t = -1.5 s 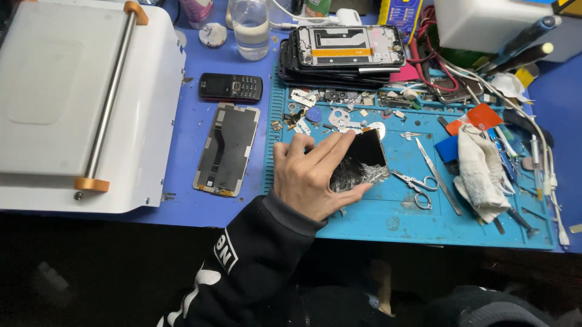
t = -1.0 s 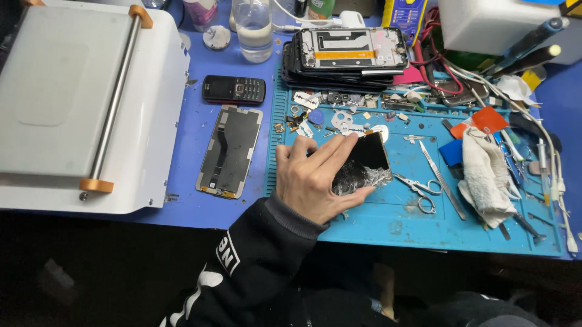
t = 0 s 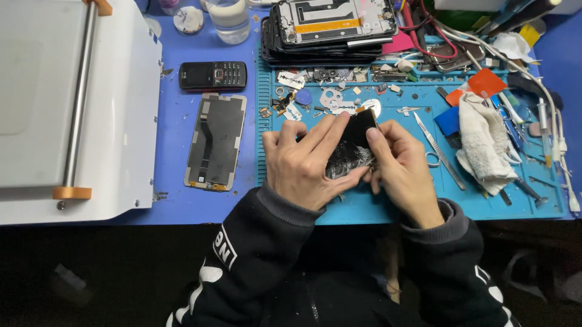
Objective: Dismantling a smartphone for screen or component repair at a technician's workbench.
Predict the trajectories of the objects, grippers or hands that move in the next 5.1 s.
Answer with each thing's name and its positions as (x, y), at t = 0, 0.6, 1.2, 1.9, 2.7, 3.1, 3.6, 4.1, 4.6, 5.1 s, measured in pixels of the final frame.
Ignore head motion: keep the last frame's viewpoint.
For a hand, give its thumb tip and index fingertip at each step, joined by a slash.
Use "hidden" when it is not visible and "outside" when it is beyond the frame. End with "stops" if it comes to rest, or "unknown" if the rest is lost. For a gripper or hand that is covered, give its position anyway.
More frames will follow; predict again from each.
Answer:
right hand: (372, 134)/(365, 141) (379, 154)/(365, 147) (372, 151)/(365, 155) (372, 153)/(363, 152) (384, 158)/(367, 149) (373, 149)/(367, 157) (394, 142)/(371, 148) (378, 147)/(369, 155) (377, 143)/(370, 155) (388, 150)/(372, 143)

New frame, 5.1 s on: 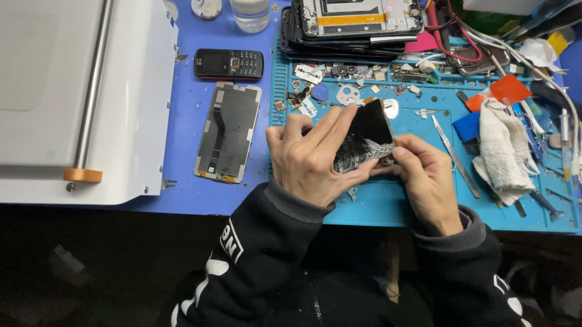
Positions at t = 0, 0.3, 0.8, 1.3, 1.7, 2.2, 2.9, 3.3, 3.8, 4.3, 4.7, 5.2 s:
black phone display panel with glue residue: (356, 142) (358, 144) (356, 142) (356, 143) (354, 142) (355, 143) (354, 142) (354, 142) (349, 138) (352, 140) (350, 140) (343, 134)
left hand: (373, 155)/(354, 103) (377, 156)/(357, 105) (377, 153)/(354, 103) (375, 156)/(355, 103) (374, 154)/(354, 105) (373, 154)/(353, 106) (373, 154)/(353, 104) (376, 155)/(351, 105) (365, 149)/(343, 100) (371, 152)/(351, 101) (369, 146)/(345, 99) (365, 145)/(338, 96)
right hand: (400, 151)/(384, 142) (391, 143)/(381, 152) (406, 152)/(386, 144) (391, 147)/(383, 151) (407, 147)/(385, 145) (392, 145)/(385, 148) (400, 143)/(387, 149) (393, 149)/(385, 146) (420, 150)/(396, 138) (393, 146)/(384, 150) (388, 153)/(384, 148) (382, 157)/(383, 149)

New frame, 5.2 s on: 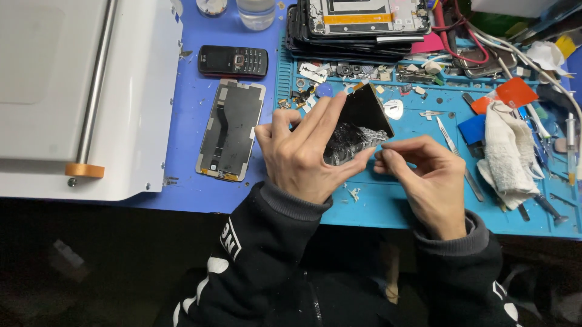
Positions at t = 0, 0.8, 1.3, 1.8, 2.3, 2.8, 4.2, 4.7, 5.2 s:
left hand: (369, 144)/(344, 94) (371, 142)/(342, 93) (373, 144)/(345, 93) (373, 144)/(346, 94) (374, 149)/(353, 95) (374, 151)/(360, 98) (374, 149)/(354, 99) stops
right hand: (386, 157)/(387, 149) (393, 165)/(382, 152) (387, 160)/(388, 146) (402, 152)/(399, 146) (392, 135)/(384, 146) (389, 137)/(385, 154) (387, 141)/(382, 145) (399, 135)/(385, 147) (386, 156)/(379, 143)

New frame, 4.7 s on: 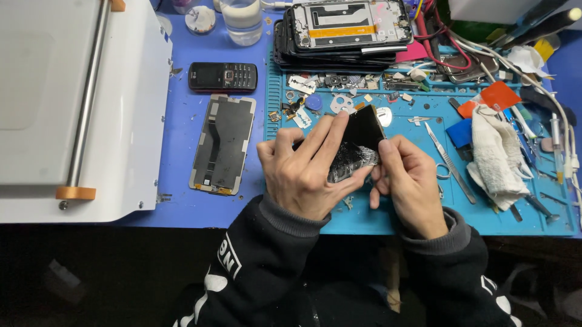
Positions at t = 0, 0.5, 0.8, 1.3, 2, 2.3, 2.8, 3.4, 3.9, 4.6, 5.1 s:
black phone display panel with glue residue: (346, 151) (345, 150) (347, 152) (342, 146) (344, 149) (345, 149) (342, 148) (336, 143) (336, 143) (349, 147) (358, 142)
left hand: (364, 160)/(346, 113) (364, 159)/(342, 111) (366, 160)/(344, 111) (363, 156)/(338, 110) (363, 158)/(340, 110) (363, 158)/(340, 112) (360, 154)/(336, 110) (356, 153)/(325, 106) (359, 151)/(328, 108) (373, 162)/(344, 112) (363, 173)/(333, 103)
right hand: (391, 144)/(378, 156) (379, 165)/(371, 152) (383, 145)/(377, 158) (375, 163)/(374, 150) (377, 157)/(373, 154) (394, 147)/(384, 156) (377, 155)/(375, 154) (382, 163)/(380, 159) (371, 182)/(373, 166) (388, 156)/(386, 155) (406, 143)/(403, 144)

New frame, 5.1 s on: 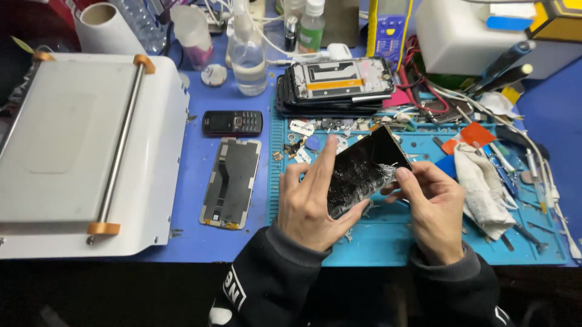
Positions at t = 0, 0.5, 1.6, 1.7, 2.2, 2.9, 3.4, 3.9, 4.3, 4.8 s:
black phone display panel with glue residue: (357, 174) (365, 165) (357, 182) (356, 182) (345, 203) (331, 205) (341, 212) (342, 216) stops
left hand: (364, 201)/(335, 140) (364, 194)/(339, 144) (342, 179)/(343, 187) (340, 178)/(341, 188) (305, 150)/(348, 147) (285, 161)/(355, 156) (312, 168)/(361, 160) (305, 170)/(355, 162) (299, 167)/(308, 153) (303, 172)/(315, 155)
right hand: (401, 174)/(398, 175) (400, 172)/(396, 168) (384, 178)/(382, 168) (380, 181)/(380, 173) (365, 195)/(365, 186) (370, 178)/(350, 184) (354, 173)/(359, 206) (368, 168)/(337, 187) (351, 179)/(351, 207) (350, 178)/(358, 216)

